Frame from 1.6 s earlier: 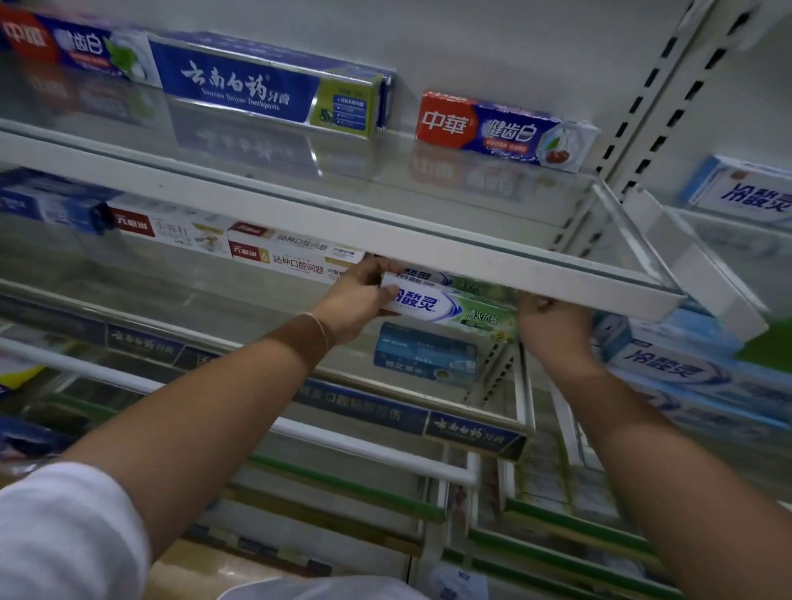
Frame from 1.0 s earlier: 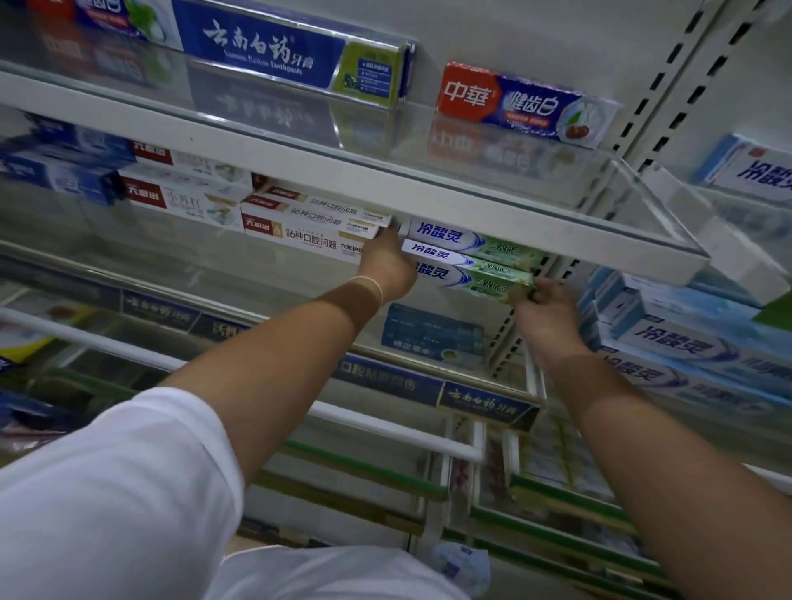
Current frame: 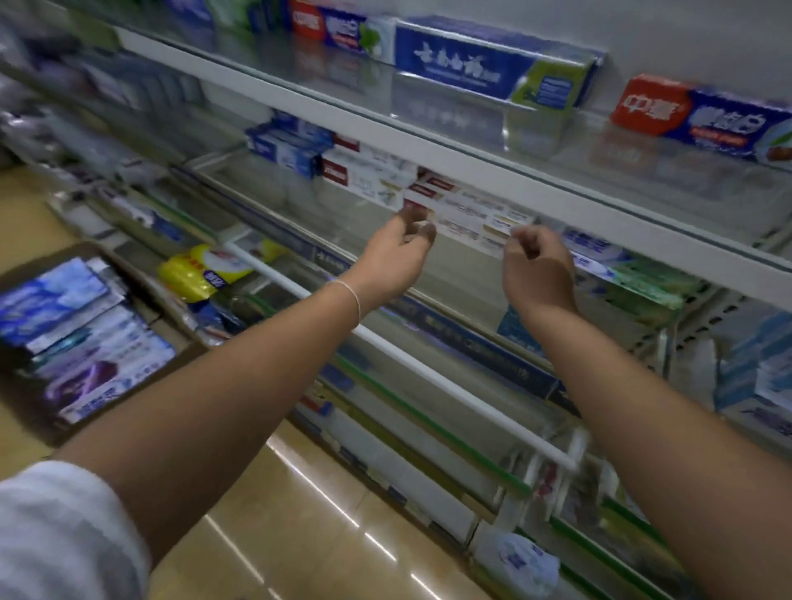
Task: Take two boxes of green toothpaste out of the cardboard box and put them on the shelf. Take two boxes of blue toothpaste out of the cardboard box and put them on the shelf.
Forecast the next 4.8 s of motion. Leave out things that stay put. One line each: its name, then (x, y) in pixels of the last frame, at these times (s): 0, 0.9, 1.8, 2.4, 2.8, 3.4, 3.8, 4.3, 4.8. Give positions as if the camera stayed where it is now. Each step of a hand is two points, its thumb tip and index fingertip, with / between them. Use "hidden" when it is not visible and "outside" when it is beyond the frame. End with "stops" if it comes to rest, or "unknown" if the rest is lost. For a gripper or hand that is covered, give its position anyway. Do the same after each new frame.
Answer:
pair of blue Crest toothpaste boxes: hidden hidden (55, 300) (55, 300) (55, 301) (55, 303) (73, 323) (50, 301) (10, 258)
left hand: (430, 226)/(428, 217) outside outside outside (11, 308)/(7, 320) outside (4, 334)/(15, 334) outside outside
right hand: (515, 240)/(507, 229) outside (31, 202)/(17, 199) (83, 256)/(86, 255) (89, 280)/(82, 278) (92, 275)/(96, 277) (100, 291)/(112, 300) (92, 276)/(74, 273) (66, 231)/(52, 230)

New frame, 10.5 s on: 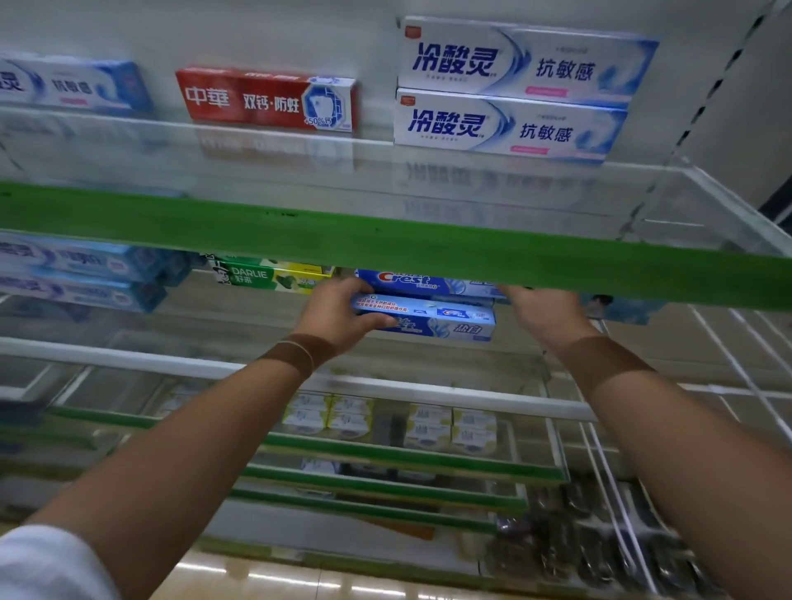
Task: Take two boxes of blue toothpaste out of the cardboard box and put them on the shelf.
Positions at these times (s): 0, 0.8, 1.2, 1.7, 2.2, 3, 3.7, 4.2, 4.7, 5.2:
pair of blue Crest toothpaste boxes: (426, 303) (418, 302) (399, 292) (399, 292) (399, 292) hidden hidden hidden hidden hidden
left hand: (395, 320)/(373, 293) (384, 312)/(345, 283) (337, 293)/(324, 267) (155, 304)/(150, 279) outside unknown
right hand: (532, 282)/(511, 262) (492, 287)/(501, 312) (446, 277)/(463, 312) (272, 291)/(272, 268) outside outside outside outside outside outside

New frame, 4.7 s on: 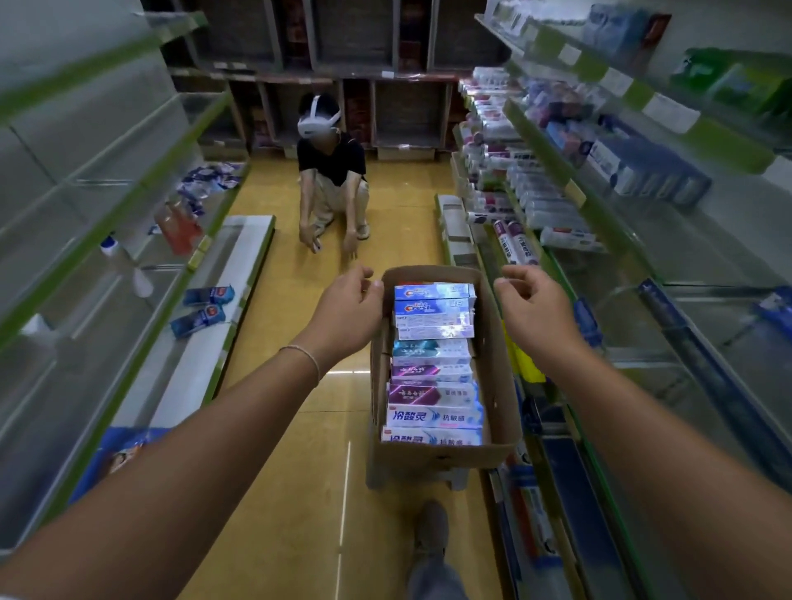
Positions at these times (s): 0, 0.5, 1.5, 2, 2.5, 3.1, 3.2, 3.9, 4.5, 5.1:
pair of blue Crest toothpaste boxes: (432, 299) (432, 299) (434, 297) (434, 293) (439, 314) (447, 309) (449, 304) (443, 290) (573, 378) hidden
left hand: (379, 274)/(372, 262) (404, 246)/(396, 246) (408, 301)/(400, 296) (409, 288)/(402, 287) (405, 302)/(401, 309) (423, 303)/(411, 297) (424, 299)/(414, 291) (401, 289)/(401, 289) (518, 346)/(522, 352) outside
right hand: (498, 275)/(500, 267) (479, 254)/(480, 253) (457, 284)/(463, 291) (464, 282)/(469, 291) (470, 305)/(472, 304) (485, 306)/(480, 306) (488, 300)/(483, 300) (501, 292)/(504, 282) (674, 420)/(692, 397) unknown

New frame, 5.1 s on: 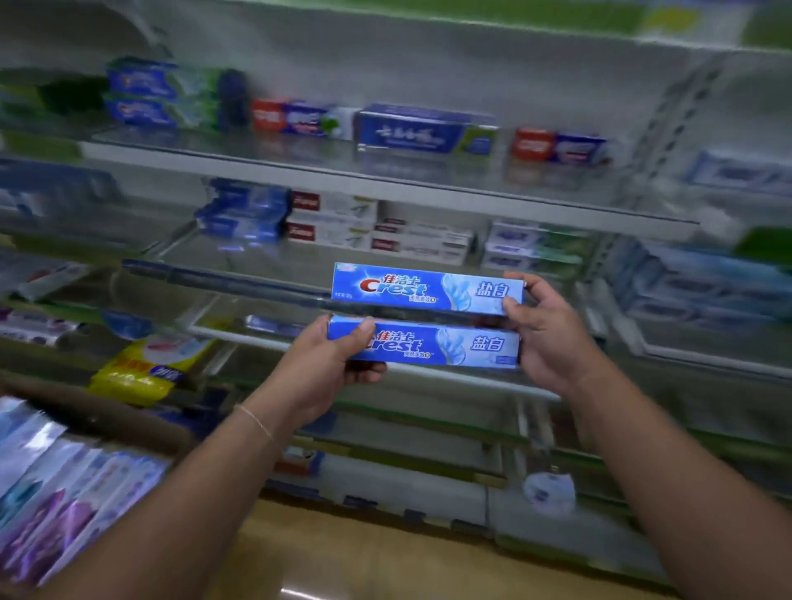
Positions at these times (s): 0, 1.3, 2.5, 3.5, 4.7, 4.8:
pair of blue Crest toothpaste boxes: (426, 318) outside outside outside outside outside
left hand: (372, 323)/(371, 327) outside outside outside outside outside
right hand: (496, 304)/(499, 282) outside outside outside outside outside

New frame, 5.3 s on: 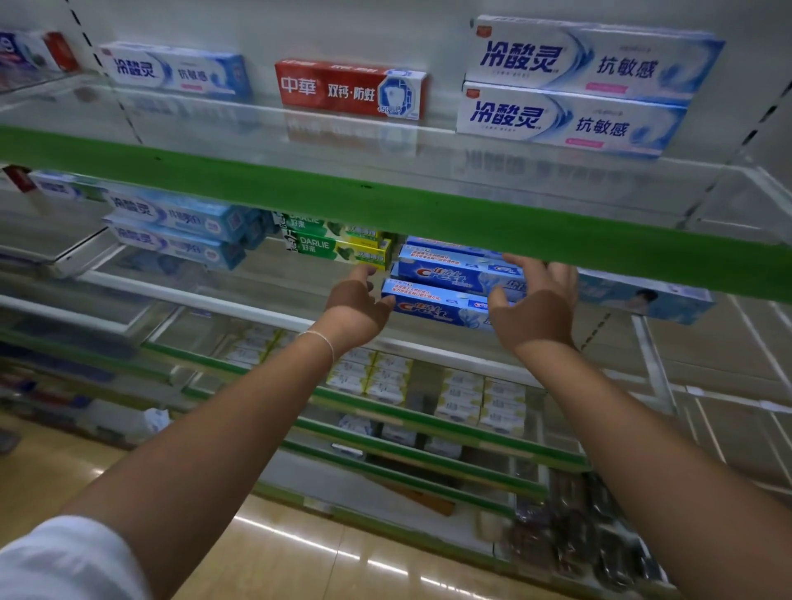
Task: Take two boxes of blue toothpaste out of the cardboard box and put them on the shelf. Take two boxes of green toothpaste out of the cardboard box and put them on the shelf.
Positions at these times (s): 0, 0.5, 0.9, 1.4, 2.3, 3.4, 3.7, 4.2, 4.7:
left hand: (393, 295)/(374, 268) (242, 260)/(248, 249) outside outside outside outside outside outside outside
right hand: (499, 287)/(507, 267) (349, 259)/(359, 237) (116, 239)/(138, 223) outside outside outside outside outside outside

